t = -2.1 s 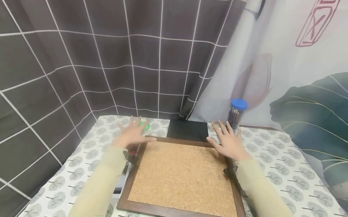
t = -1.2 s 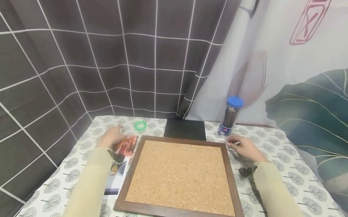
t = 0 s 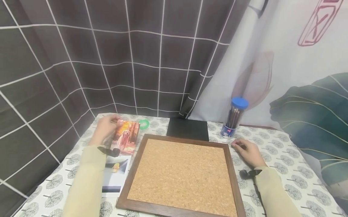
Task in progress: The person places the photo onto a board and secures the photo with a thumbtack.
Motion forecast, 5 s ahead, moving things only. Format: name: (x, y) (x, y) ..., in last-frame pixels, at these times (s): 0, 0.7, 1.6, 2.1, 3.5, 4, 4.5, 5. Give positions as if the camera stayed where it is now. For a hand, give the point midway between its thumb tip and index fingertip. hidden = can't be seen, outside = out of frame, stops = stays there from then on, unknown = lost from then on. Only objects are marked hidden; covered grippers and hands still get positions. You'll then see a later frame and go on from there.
orange photo of a dog: (125, 137) (132, 126) (156, 139) (163, 159) stops
small clear thumbtack: (231, 145) (231, 146) (233, 145) (233, 146) (211, 133) (173, 136) (167, 139) (165, 144)
left hand: (123, 121) (124, 112) (149, 124) (159, 144) stops
right hand: (235, 144) (236, 147) (238, 144) (237, 146) (215, 134) (175, 137) (170, 139) (167, 145)

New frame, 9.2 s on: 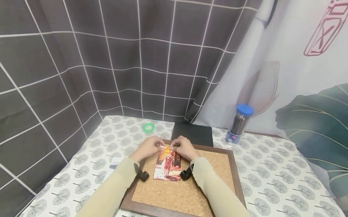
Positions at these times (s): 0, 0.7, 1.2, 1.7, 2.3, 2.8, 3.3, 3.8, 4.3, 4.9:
orange photo of a dog: (168, 163) (168, 164) (168, 164) (169, 166) (176, 165) stops
left hand: (166, 149) (166, 148) (166, 148) (166, 148) (142, 146) (118, 164) stops
right hand: (173, 149) (174, 148) (174, 148) (174, 148) (174, 149) (174, 149) (173, 149) (176, 146) (209, 140) (241, 148)

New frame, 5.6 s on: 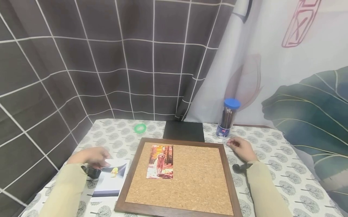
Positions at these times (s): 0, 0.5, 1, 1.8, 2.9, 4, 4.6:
white and navy photo of a yellow figure: (110, 179) (110, 172) (145, 154) (191, 164) stops
small clear thumbtack: (226, 143) (227, 142) (226, 142) (226, 142) (226, 142) (192, 145) (191, 147)
left hand: (109, 167) (109, 156) (143, 138) (187, 150) stops
right hand: (231, 144) (231, 142) (231, 142) (230, 142) (230, 143) (194, 145) (194, 147)

